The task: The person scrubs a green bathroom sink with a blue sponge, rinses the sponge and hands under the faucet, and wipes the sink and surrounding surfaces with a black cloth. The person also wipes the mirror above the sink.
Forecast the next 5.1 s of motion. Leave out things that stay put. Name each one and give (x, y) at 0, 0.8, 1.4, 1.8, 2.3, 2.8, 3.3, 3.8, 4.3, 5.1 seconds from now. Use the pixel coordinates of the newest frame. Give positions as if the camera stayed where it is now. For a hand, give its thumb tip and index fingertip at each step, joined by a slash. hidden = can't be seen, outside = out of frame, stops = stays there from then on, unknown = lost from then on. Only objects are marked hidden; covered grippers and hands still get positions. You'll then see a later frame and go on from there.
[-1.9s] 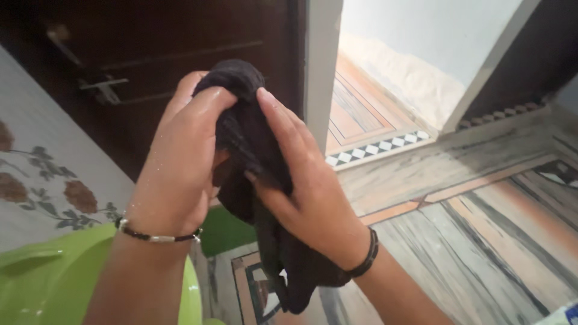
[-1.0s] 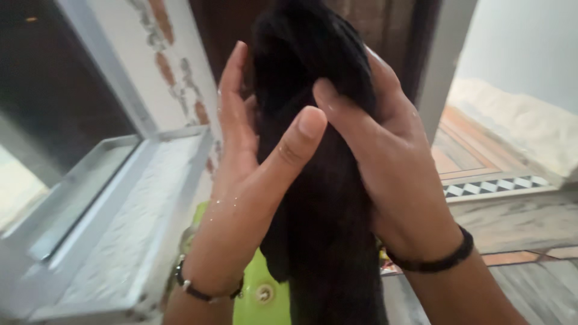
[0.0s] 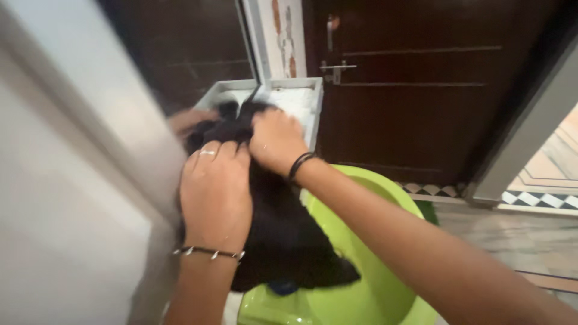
black cloth: (266, 203) (271, 195) (272, 198) (270, 196) (241, 209) (196, 219) (116, 74) outside outside (57, 31)
left hand: (242, 162)/(244, 147) (285, 158)/(264, 116) (295, 147)/(272, 123) (297, 168)/(269, 135) (257, 214)/(233, 192) (169, 227)/(168, 194) (114, 108)/(50, 63) outside outside outside
right hand: (257, 137)/(259, 130) (263, 101)/(271, 98) (275, 100)/(288, 102) (273, 115)/(285, 117) (234, 156)/(256, 157) (194, 162)/(197, 160) (73, 39)/outside outside outside outside

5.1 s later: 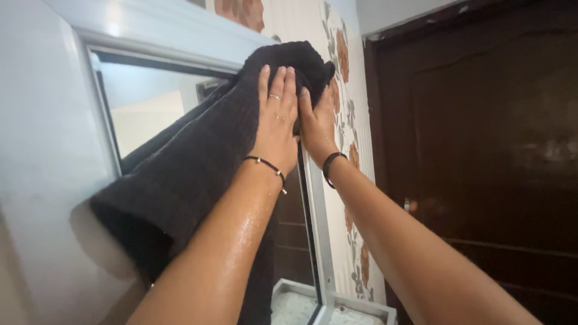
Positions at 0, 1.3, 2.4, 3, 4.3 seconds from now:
black cloth: (217, 167) (191, 255) (184, 312) outside outside
left hand: (298, 131)/(299, 82) (283, 256)/(299, 235) outside outside outside
right hand: (303, 91)/(312, 79) (313, 236)/(323, 234) (256, 319)/(272, 309) outside/(235, 324) outside

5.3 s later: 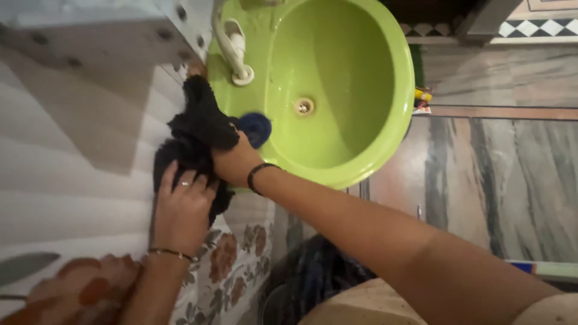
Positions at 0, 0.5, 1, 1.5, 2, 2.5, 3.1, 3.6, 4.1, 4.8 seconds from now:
black cloth: (197, 140) (275, 167) (362, 149) (389, 98) (380, 55) (343, 17) (272, 14) (257, 9) (287, 9) (356, 27)
round blue sponge: (254, 129) (323, 160) (318, 125) (318, 125) (318, 125) (318, 125) (318, 125) (318, 125) (318, 125) hidden
left hand: (205, 197)/(213, 179) (281, 228)/(289, 207) (372, 202)/(376, 179) (414, 143)/(418, 124) (410, 91)/(417, 72) (383, 39)/(387, 22) (328, 13)/(312, 6) (309, 27)/(297, 17) (317, 33)/(327, 18) (377, 50)/(393, 44)
right hand: (214, 155)/(205, 140) (294, 195)/(281, 178) (381, 170)/(372, 152) (412, 111)/(405, 90) (394, 56)/(387, 47) (362, 20)/(362, 20) (284, 18)/(284, 22) (262, 18)/outside (295, 20)/outside (366, 33)/(361, 15)

